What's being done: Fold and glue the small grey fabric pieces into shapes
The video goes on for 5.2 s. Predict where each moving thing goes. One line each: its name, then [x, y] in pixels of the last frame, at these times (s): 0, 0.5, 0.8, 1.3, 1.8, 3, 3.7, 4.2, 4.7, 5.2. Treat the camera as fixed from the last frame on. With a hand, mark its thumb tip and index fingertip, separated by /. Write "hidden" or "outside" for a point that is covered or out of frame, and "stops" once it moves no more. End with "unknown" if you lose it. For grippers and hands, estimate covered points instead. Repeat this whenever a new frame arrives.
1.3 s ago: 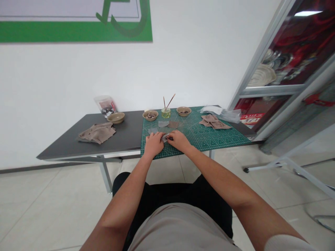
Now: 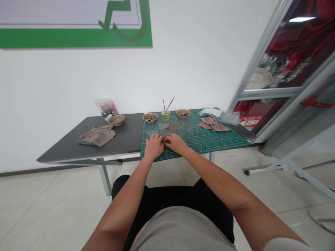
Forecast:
right hand: [165, 142]/[165, 143] [170, 140]/[171, 141] [172, 140]/[173, 141] [171, 139]/[172, 140] [164, 143]/[164, 144] [171, 139]/[172, 140] [172, 141]/[173, 142] [170, 138]/[170, 139] [172, 140]/[172, 142] [171, 141]/[172, 143]

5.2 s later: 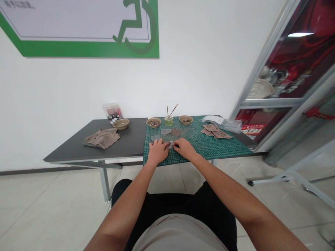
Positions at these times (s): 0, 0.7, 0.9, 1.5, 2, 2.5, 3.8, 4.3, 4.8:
small grey folded fabric piece: [171, 144] [170, 144] [169, 145] [169, 145] [169, 145] [170, 145] [167, 146] [172, 142] [192, 132]
left hand: [168, 147]/[170, 143] [168, 147]/[170, 143] [168, 146]/[170, 143] [168, 147]/[170, 143] [168, 147]/[170, 144] [167, 146]/[169, 143] [164, 145]/[165, 145] [158, 141]/[159, 140] [160, 144]/[159, 140]
right hand: [173, 146]/[174, 148] [170, 147]/[170, 149] [171, 147]/[171, 148] [171, 147]/[170, 148] [171, 147]/[170, 148] [171, 147]/[171, 148] [165, 147]/[164, 143] [173, 144]/[174, 141] [193, 133]/[193, 131]

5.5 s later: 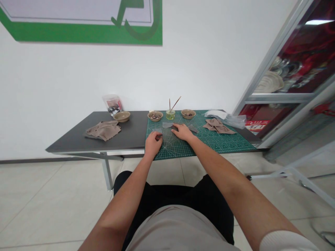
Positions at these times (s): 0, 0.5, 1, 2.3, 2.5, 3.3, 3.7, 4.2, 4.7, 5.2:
small brown fabric piece: [175, 127] [175, 126] [183, 122] [173, 130] [172, 133] stops
left hand: [161, 138]/[162, 136] [161, 138]/[162, 136] [161, 138]/[162, 135] [168, 136]/[167, 134] [170, 137]/[167, 135] [165, 138]/[166, 139] [167, 139]/[167, 140] stops
right hand: [172, 130]/[173, 124] [174, 128]/[176, 126] [185, 125]/[185, 125] [172, 131]/[172, 132] [171, 130]/[172, 131] [168, 136]/[168, 133] [168, 136]/[168, 134] [169, 136]/[169, 134] [169, 137]/[173, 135] [170, 136]/[174, 134]

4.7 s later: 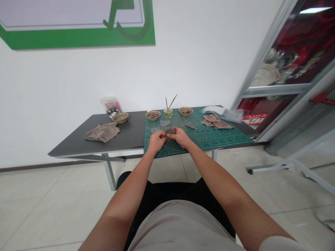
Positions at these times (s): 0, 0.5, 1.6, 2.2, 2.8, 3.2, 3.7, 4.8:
left hand: [166, 138]/[165, 139] [167, 138]/[167, 138] [166, 137]/[166, 139] [166, 135]/[165, 134] [167, 135]/[167, 132] [168, 137]/[166, 133] [167, 135]/[166, 135] [166, 137]/[167, 135]

